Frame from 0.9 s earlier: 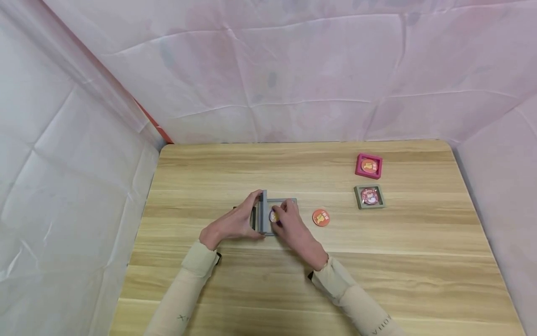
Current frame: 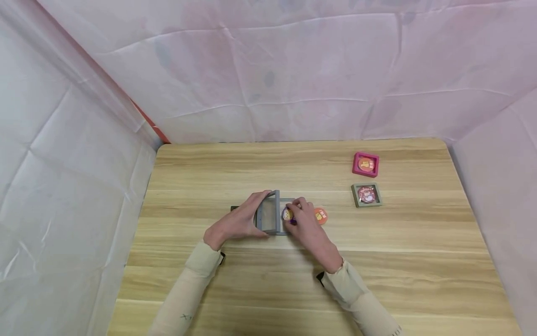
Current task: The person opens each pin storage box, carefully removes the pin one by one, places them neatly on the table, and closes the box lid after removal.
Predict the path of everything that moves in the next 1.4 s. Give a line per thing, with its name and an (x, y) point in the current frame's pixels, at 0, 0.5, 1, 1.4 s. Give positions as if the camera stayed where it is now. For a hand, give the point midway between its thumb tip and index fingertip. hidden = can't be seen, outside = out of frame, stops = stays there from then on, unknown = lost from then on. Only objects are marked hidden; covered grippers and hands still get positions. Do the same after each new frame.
round purple pin: (289, 216) (298, 214) (306, 214) (318, 214)
right hand: (294, 216) (304, 215) (313, 215) (325, 214)

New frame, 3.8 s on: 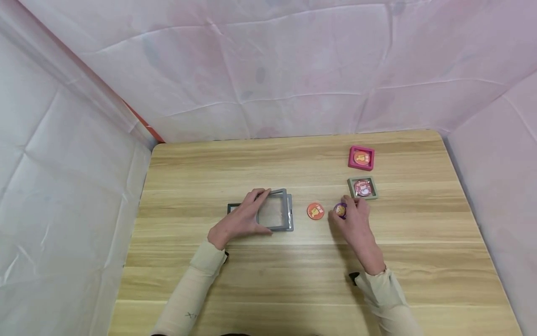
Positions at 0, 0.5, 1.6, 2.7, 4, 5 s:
left hand: (279, 212) (279, 212) (280, 212) (282, 213) (282, 215) (298, 205)
right hand: (349, 206) (331, 202) (292, 194) (295, 198) (296, 200) (304, 198)

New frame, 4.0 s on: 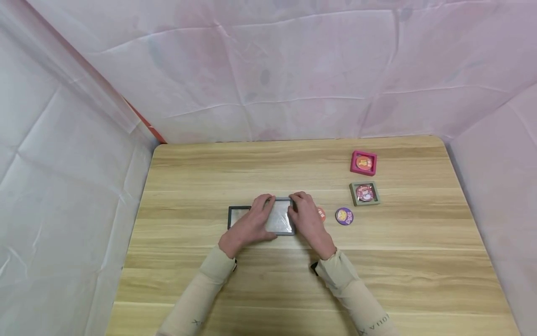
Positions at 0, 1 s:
left hand: (283, 219) (300, 209)

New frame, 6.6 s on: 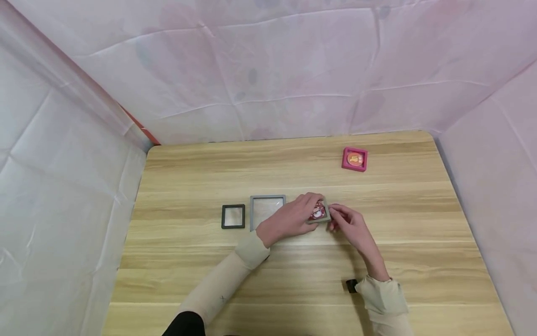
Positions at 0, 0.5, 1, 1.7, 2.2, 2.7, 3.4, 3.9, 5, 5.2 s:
small green pin box: (317, 211) (313, 216) (308, 218) (309, 219) (309, 222) (307, 227) (310, 229) (308, 228) (281, 242) (273, 247)
round red and white pin: (318, 211) (313, 216) (308, 217) (307, 218) (307, 221) (306, 226) (308, 228) (306, 227) (279, 242) (271, 247)
left hand: (331, 214) (326, 217) (321, 218) (325, 216) (330, 224) (323, 229) (325, 230) (324, 232) (295, 244) (288, 249)
right hand: (338, 210) (335, 211) (332, 216) (328, 218) (327, 218) (325, 222) (328, 227) (327, 226) (299, 248) (290, 252)

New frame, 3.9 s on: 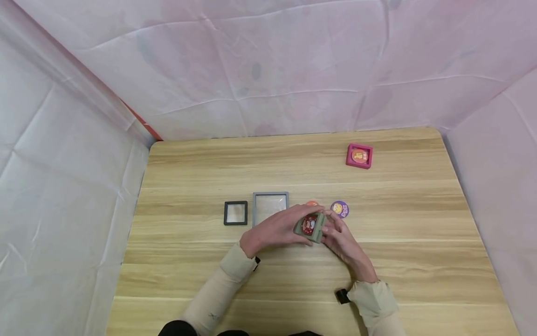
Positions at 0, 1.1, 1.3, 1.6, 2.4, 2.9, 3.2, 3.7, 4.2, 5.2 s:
small green pin box: (310, 227) (283, 240) (275, 245) (267, 247) (251, 251) (243, 251) (238, 249) (230, 248) stops
round red and white pin: (309, 226) (281, 240) (273, 245) (263, 247) (252, 250) (244, 250) (239, 249) (232, 247) stops
left hand: (327, 231) (297, 242) (290, 247) (279, 249) (251, 254) (239, 253) (234, 253) (227, 252) stops
right hand: (330, 225) (301, 246) (292, 250) (282, 251) (268, 256) (261, 255) (257, 254) (250, 252) (249, 251) (244, 251)

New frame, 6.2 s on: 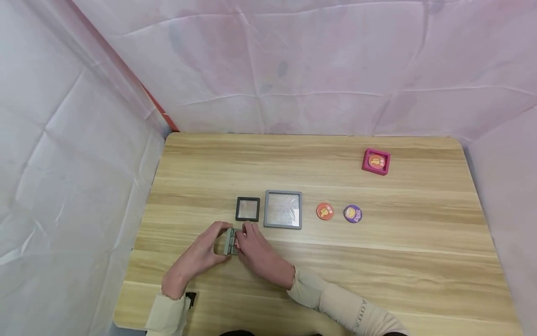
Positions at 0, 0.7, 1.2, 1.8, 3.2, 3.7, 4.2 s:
round red and white pin: (240, 243) (240, 243) (248, 245) (262, 247) (299, 248) (315, 243) (338, 246)
right hand: (244, 245) (247, 250) (254, 249) (269, 252) (306, 252) (322, 246) (345, 247)

